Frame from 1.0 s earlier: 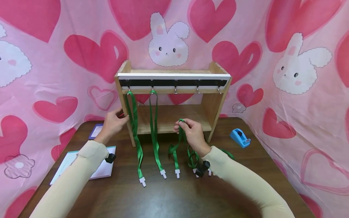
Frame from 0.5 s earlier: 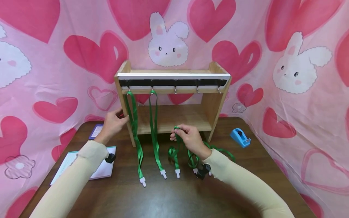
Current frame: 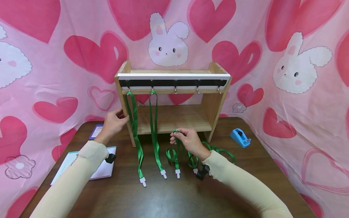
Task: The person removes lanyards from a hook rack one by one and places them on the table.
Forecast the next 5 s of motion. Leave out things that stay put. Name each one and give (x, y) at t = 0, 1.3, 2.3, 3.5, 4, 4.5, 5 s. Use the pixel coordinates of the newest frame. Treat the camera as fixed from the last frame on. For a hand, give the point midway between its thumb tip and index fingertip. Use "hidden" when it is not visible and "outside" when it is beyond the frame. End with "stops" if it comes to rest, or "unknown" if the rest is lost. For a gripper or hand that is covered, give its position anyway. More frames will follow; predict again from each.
right hand: (171, 136) (170, 141) (168, 143) (171, 146) (173, 142) (177, 129) (180, 116)

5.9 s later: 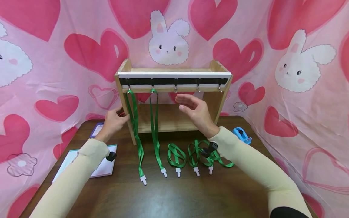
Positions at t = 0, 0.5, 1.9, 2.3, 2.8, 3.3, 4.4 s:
right hand: (178, 101) (172, 97) (153, 94) (148, 94) (145, 93) (146, 93) (147, 97)

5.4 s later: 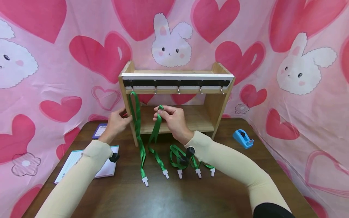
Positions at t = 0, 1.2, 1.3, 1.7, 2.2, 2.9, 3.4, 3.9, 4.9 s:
green lanyard with white clip: (153, 142) (160, 153) (160, 153) (158, 158) (158, 159) (157, 159) (156, 161) (156, 163) (156, 165)
right hand: (155, 110) (158, 128) (158, 130) (158, 137) (158, 136) (152, 138) (148, 144) (149, 149) (151, 152)

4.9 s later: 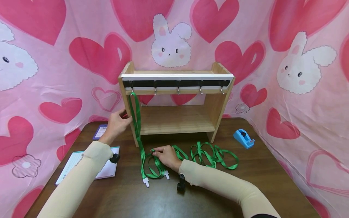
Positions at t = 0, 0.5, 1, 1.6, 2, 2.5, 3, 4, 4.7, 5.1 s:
right hand: (151, 153) (151, 151) (151, 150) (151, 143) (154, 133) (157, 114) (152, 102) (134, 97) (125, 98) (123, 98)

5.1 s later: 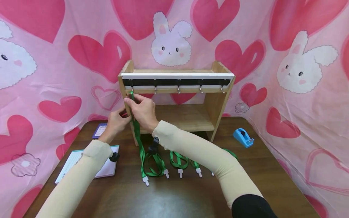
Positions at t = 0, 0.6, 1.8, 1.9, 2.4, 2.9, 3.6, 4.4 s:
green lanyard with white clip: (139, 138) (137, 138) (136, 149) (136, 150) (133, 157) (132, 164) (131, 170) (131, 171)
right hand: (123, 97) (123, 94) (123, 115) (123, 117) (122, 133) (120, 146) (120, 154) (124, 154)

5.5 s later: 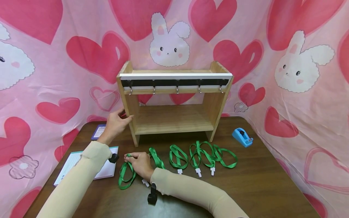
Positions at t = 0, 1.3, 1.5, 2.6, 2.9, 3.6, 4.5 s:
right hand: (123, 158) (126, 156) (128, 155) (153, 137) (161, 135) (183, 128) (213, 119)

